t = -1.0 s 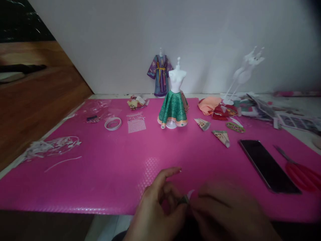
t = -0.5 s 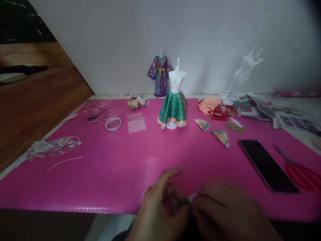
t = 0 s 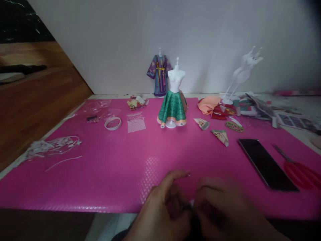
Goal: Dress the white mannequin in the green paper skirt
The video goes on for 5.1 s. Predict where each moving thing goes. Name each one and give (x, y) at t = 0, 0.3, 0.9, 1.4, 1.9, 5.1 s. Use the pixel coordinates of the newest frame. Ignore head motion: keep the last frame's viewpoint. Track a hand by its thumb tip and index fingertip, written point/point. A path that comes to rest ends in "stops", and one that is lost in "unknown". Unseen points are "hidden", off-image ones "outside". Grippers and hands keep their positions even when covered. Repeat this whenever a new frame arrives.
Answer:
green paper bodice: (186, 208) (185, 207) (187, 210) (189, 212) (185, 209) (166, 168)
white tape backing strip: (192, 202) (192, 203) (192, 205) (194, 209) hidden hidden
left hand: (182, 216)/(186, 178) (185, 216)/(186, 177) (181, 220)/(191, 183) (187, 220)/(189, 181) (187, 214)/(182, 178) unknown
right hand: (207, 204)/(203, 215) (203, 204)/(197, 214) (207, 205)/(203, 221) (204, 207)/(201, 220) (196, 203)/(195, 212) unknown

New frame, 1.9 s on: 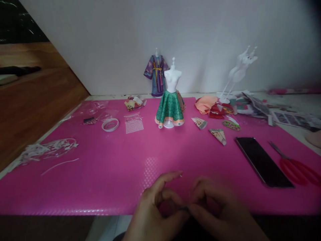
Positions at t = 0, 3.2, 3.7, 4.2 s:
green paper bodice: (184, 209) (165, 168) stops

